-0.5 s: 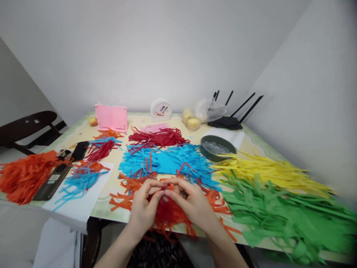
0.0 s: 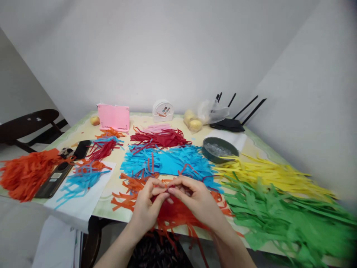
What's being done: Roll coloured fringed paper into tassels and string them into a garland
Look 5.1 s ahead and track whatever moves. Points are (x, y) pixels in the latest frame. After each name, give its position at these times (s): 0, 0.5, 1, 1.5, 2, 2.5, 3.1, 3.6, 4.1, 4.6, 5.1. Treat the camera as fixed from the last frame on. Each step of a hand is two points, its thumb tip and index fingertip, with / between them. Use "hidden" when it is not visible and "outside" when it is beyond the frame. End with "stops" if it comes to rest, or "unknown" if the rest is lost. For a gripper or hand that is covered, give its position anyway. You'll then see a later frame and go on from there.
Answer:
dark red paper tassel: (169, 209) (166, 210) (144, 210) (79, 186) (78, 182) stops
pink fringed paper tassel: (157, 128) (157, 128) (157, 128) (157, 128) (157, 128) (162, 126) (153, 110) (164, 163) (185, 182) (179, 187) (175, 185)
left hand: (167, 192)/(165, 190) (165, 192)/(162, 190) (129, 199)/(129, 194) (97, 179)/(102, 177) (153, 140)/(155, 143) (163, 129)/(161, 126) (144, 107)/(145, 106) (156, 163)/(158, 163) (172, 177)/(171, 179) (154, 177)/(158, 184) (158, 177)/(157, 182)
right hand: (168, 188)/(166, 191) (167, 186)/(169, 195) (158, 200)/(155, 202) (158, 196)/(154, 197) (166, 129)/(167, 128) (169, 130)/(169, 127) (171, 118)/(173, 107) (172, 168)/(177, 172) (194, 186)/(198, 186) (204, 185)/(204, 194) (195, 193)/(180, 172)

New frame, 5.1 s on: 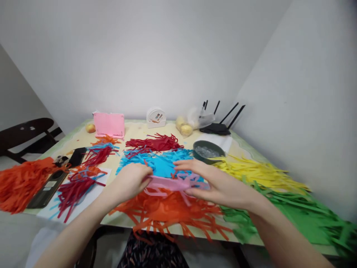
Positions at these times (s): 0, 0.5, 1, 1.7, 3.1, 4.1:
pink fringed paper tassel: (166, 184) (161, 181) (164, 182) (164, 185) (164, 194) (161, 196)
left hand: (151, 178)/(150, 183) (149, 174)/(148, 177) (152, 183)/(151, 189) (153, 181)/(154, 182) (155, 195)/(161, 199) (149, 185)/(157, 183)
right hand: (183, 189)/(169, 172) (175, 178)/(177, 182) (183, 177)/(180, 187) (178, 183)/(171, 184) (178, 194)/(170, 196) (156, 195)/(157, 199)

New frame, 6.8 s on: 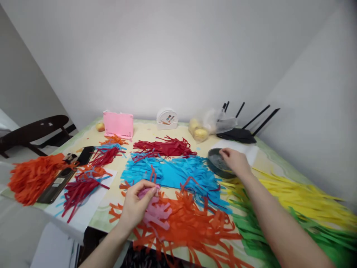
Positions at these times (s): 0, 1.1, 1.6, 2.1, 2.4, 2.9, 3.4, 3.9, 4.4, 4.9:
pink fringed paper tassel: (155, 209) (160, 225) (163, 231) (170, 229) (170, 231) (168, 223) (152, 226) (87, 162) hidden hidden
left hand: (156, 188)/(157, 190) (159, 204)/(163, 206) (163, 206)/(165, 210) (166, 210)/(168, 216) (163, 207)/(167, 209) (167, 205)/(167, 203) (152, 203)/(152, 206) (79, 143)/(85, 139) unknown
right hand: (218, 152)/(217, 154) (161, 203)/(161, 206) (164, 206)/(164, 201) (169, 207)/(169, 206) (167, 202)/(167, 201) (168, 199)/(169, 205) (152, 199)/(154, 208) (149, 199)/(147, 190) outside unknown

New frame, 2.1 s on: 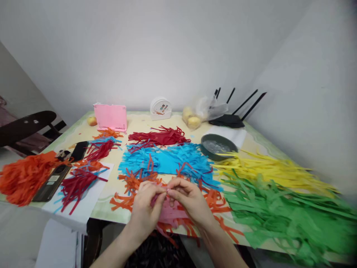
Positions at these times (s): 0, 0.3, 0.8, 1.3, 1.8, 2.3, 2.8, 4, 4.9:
pink fringed paper tassel: (169, 210) (169, 212) (168, 206) (157, 207) (80, 158) hidden hidden hidden hidden
left hand: (164, 194)/(167, 199) (162, 191)/(165, 193) (165, 189)/(165, 187) (150, 189)/(151, 191) (70, 138)/(76, 134) unknown
right hand: (167, 191)/(167, 190) (165, 186)/(165, 186) (166, 184)/(167, 189) (150, 185)/(152, 193) (147, 186)/(145, 178) outside outside outside outside

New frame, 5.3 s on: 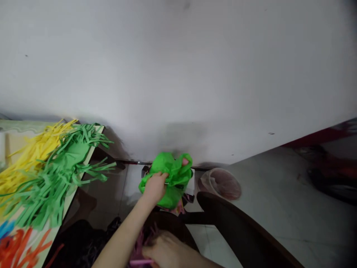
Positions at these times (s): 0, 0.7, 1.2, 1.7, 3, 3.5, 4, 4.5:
green bag: (168, 179) (118, 251) hidden hidden hidden hidden hidden hidden
stack of pink fringed paper: (142, 252) (34, 248) hidden hidden hidden hidden hidden hidden
left hand: (163, 185)/(168, 177) outside/(30, 258) unknown
right hand: (151, 262)/(150, 262) (31, 245)/(35, 251) unknown

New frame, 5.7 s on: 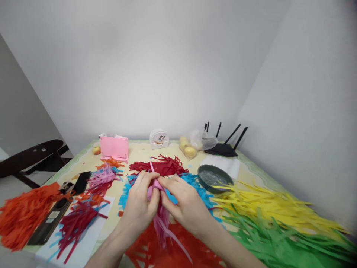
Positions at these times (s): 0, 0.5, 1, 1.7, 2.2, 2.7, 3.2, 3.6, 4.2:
stack of pink fringed paper: (160, 206) (160, 186) (155, 170) (161, 170) (149, 180) (150, 176) (139, 157) (150, 160) (157, 166)
single pink fringed sheet: hidden hidden hidden hidden hidden hidden (196, 173) (176, 184) (176, 184)
left hand: (155, 187)/(161, 178) (149, 174)/(157, 163) (144, 162)/(151, 159) (156, 164)/(156, 165) (153, 161)/(151, 165) (153, 160)/(150, 164) (131, 143)/(135, 144) (141, 149)/(150, 140) (146, 158)/(156, 152)
right hand: (161, 193)/(152, 183) (165, 171)/(158, 163) (166, 156)/(160, 157) (167, 156)/(173, 156) (157, 161)/(157, 160) (160, 160)/(159, 162) (206, 170)/(210, 173) (162, 144)/(160, 141) (162, 150)/(161, 153)

